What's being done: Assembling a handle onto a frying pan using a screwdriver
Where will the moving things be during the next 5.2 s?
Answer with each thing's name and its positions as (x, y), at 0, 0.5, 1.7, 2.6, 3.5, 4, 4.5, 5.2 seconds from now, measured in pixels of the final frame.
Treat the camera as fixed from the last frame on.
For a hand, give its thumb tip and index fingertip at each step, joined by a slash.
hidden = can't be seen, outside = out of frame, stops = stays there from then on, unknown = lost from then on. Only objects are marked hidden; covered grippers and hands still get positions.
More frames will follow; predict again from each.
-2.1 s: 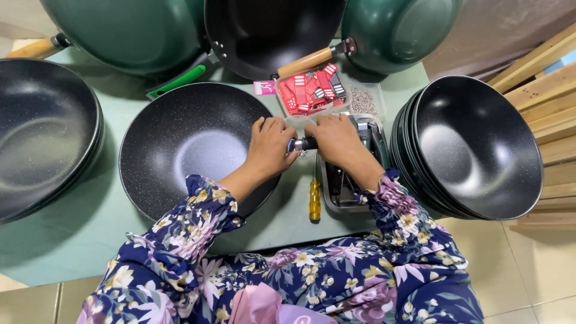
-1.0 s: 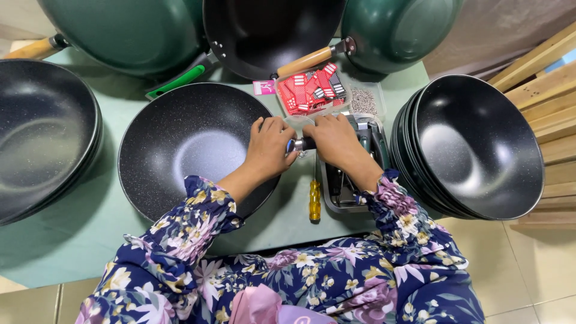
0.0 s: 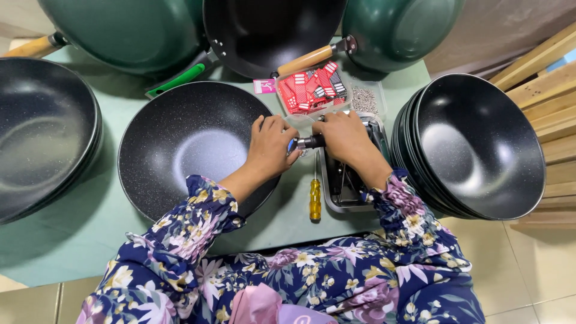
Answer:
right hand: (332, 140)/(319, 134) (322, 142)/(310, 135) (325, 139)/(312, 136) (321, 145)/(308, 135) (325, 144)/(310, 136) (324, 141)/(310, 134) (331, 141)/(317, 134) (329, 139)/(315, 136)

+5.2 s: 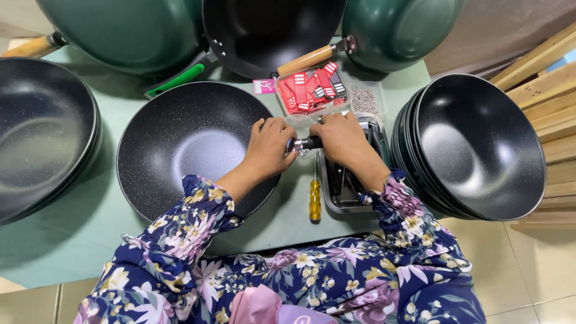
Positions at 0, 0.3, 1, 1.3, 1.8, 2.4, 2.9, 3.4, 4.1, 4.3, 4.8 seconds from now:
black tubular handle grip: (319, 141) (315, 143) (314, 143) (320, 141) (314, 143) (313, 143) (316, 142) (314, 141) (329, 137) stops
left hand: (294, 153)/(292, 140) (294, 153)/(291, 139) (294, 153)/(291, 138) (296, 152)/(293, 138) (294, 154)/(292, 137) (294, 153)/(292, 138) (297, 153)/(295, 139) (296, 151)/(295, 136) (299, 151)/(296, 134) (313, 147)/(311, 133) (343, 191)/(346, 179)
right hand: (329, 139)/(315, 136) (321, 147)/(308, 137) (319, 150)/(308, 137) (331, 145)/(316, 135) (319, 149)/(307, 136) (321, 147)/(307, 137) (325, 147)/(311, 137) (318, 150)/(310, 134) (359, 133)/(352, 126) (373, 134)/(358, 123) (355, 138)/(351, 130)

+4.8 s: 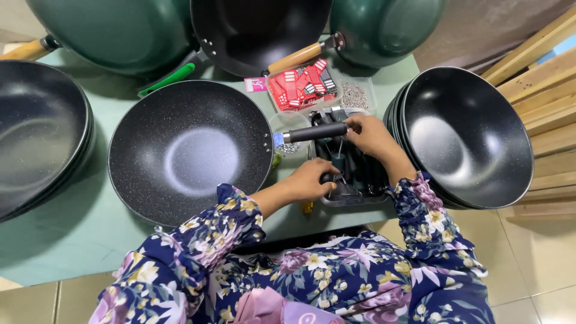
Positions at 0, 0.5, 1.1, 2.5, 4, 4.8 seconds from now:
dark green handle end cap: (338, 164) (341, 175) (333, 150) (219, 70) (212, 90) (169, 44)
long metal eye bolt: (342, 146) (348, 153) (352, 131) (234, 80) (237, 78) (230, 79)
left hand: (336, 185)/(339, 173) (332, 190)/(332, 180) (317, 159)/(322, 150) (219, 71)/(208, 56) (202, 87)/(210, 88) (169, 49)/(151, 31)
right hand: (348, 132)/(344, 125) (356, 130)/(352, 128) (372, 111)/(371, 105) (263, 109)/(258, 105) (249, 66)/(244, 59) (267, 109)/(263, 105)

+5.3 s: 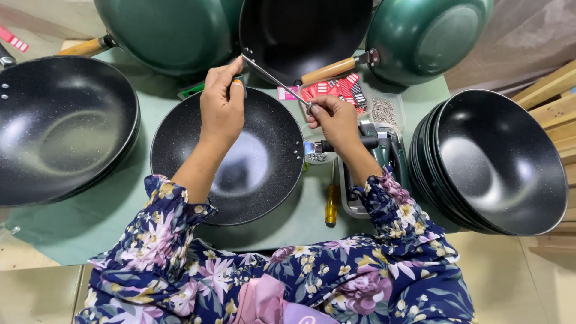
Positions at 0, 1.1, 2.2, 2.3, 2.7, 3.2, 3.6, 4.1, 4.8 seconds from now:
dark green handle end cap: (238, 90) (266, 128) (230, 88) (232, 88) (245, 94) (225, 81) (216, 74) (221, 74) (287, 107)
long metal eye bolt: (277, 83) (297, 99) (264, 93) (264, 93) (265, 89) (265, 84) (260, 93) stops
left hand: (235, 83)/(243, 59) (265, 122)/(270, 114) (242, 72)/(245, 68) (246, 75)/(246, 73) (262, 86)/(261, 79) (218, 76)/(219, 64) (204, 67)/(205, 61) (222, 70)/(209, 57) (232, 74)/(230, 64)
right hand: (313, 108)/(309, 102) (326, 81)/(329, 77) (291, 121)/(286, 117) (290, 121)/(286, 117) (292, 119)/(289, 110) (300, 112)/(298, 106) (298, 116)/(296, 113) (299, 115)/(296, 112) (298, 114)/(297, 105)

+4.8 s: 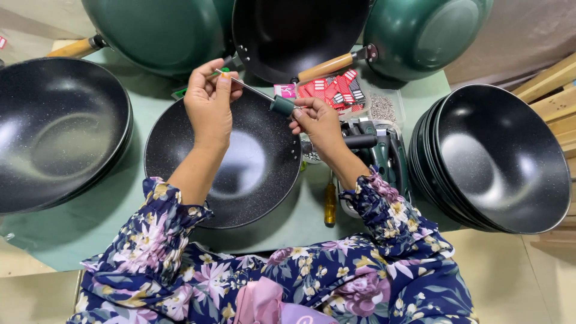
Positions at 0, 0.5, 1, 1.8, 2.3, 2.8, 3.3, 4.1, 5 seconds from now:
black speckled wok pan: (222, 157) (222, 157) (222, 157) (216, 151) stops
black tubular handle grip: (353, 142) (353, 142) (353, 142) (353, 139) (357, 128) (355, 125) (347, 127) stops
dark green handle end cap: (283, 106) (305, 98) (356, 94) (454, 108) (461, 107) (399, 114) (376, 123) stops
long metal eye bolt: (258, 93) (276, 89) (331, 102) (424, 121) (428, 118) (383, 121) (390, 121) (388, 121) (385, 120)
left hand: (224, 74)/(223, 64) (241, 78)/(238, 78) (287, 113)/(288, 111) (309, 155)/(310, 142) (308, 147)/(308, 132) (307, 145)/(307, 130) stops
right hand: (294, 113)/(294, 103) (322, 98)/(321, 94) (359, 89)/(376, 81) (449, 108)/(472, 89) (460, 105)/(490, 89) (399, 111)/(418, 99) (376, 121)/(391, 111) (393, 118)/(386, 117) (388, 118)/(382, 115)

